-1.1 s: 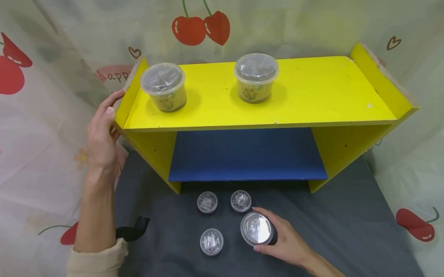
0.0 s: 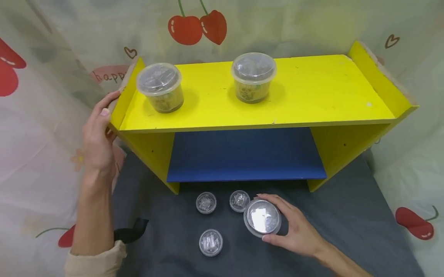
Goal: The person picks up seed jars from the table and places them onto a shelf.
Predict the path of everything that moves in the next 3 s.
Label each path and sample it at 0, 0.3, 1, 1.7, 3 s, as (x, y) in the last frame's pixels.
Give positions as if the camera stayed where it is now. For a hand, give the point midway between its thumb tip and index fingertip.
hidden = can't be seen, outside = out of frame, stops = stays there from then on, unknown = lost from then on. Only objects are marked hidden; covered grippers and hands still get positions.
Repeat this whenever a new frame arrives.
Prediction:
large clear lidded seed jar: (262, 219) (264, 212) (270, 201) (282, 184) (325, 126)
right hand: (260, 213) (262, 206) (268, 196) (282, 179) (326, 120)

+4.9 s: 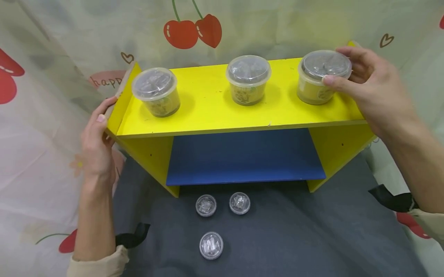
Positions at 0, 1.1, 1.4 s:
right hand: (325, 70) (327, 66) (332, 61)

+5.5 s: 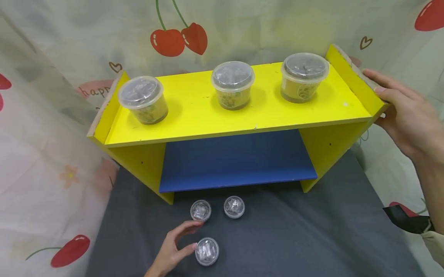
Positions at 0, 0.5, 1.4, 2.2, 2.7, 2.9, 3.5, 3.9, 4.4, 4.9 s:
small clear lidded seed jar: (207, 252) (207, 252) (207, 251) (206, 250) (205, 248) (204, 246) (202, 236) (198, 230) (193, 217) (185, 204)
left hand: (200, 229) (206, 236) (212, 245) (212, 243) (211, 241) (210, 239) (208, 229) (205, 223) (199, 211) (193, 198)
right hand: (364, 82) (364, 83) (362, 86) (361, 85) (361, 84) (361, 84) (361, 86) (363, 93) (365, 94) (366, 94)

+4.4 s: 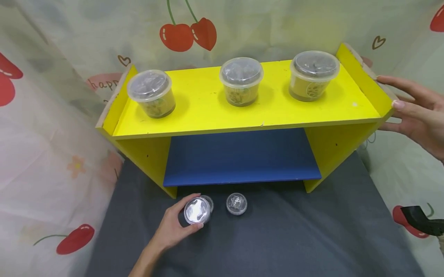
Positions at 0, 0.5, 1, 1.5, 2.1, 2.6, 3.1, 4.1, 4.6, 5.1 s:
small clear lidded seed jar: (197, 212) (190, 199) (182, 189) (179, 183) (179, 177) (180, 174) (182, 172) stops
left hand: (202, 207) (196, 194) (187, 184) (184, 179) (182, 173) (182, 170) (183, 168) (181, 167) (176, 178) (180, 189)

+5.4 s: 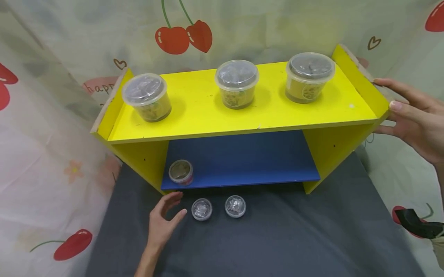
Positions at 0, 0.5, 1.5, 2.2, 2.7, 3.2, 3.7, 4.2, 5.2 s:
small clear lidded seed jar: (201, 209) (201, 209) (202, 209) (202, 210) (205, 212) (206, 210) (208, 208) (211, 203) (221, 184)
left hand: (184, 199) (190, 203) (204, 206) (206, 204) (208, 206) (209, 204) (211, 203) (214, 198) (223, 182)

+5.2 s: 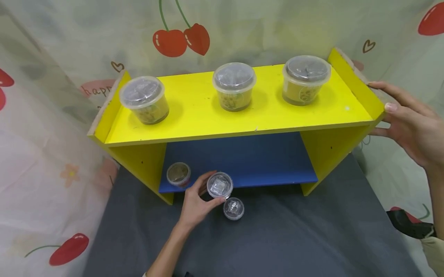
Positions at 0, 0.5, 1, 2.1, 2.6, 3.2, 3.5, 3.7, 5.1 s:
small clear lidded seed jar: (219, 186) (224, 179) (226, 172) (231, 171) stops
left hand: (221, 184) (224, 176) (226, 170) (230, 169) (230, 169) (222, 174) (218, 180) (217, 186) (227, 204)

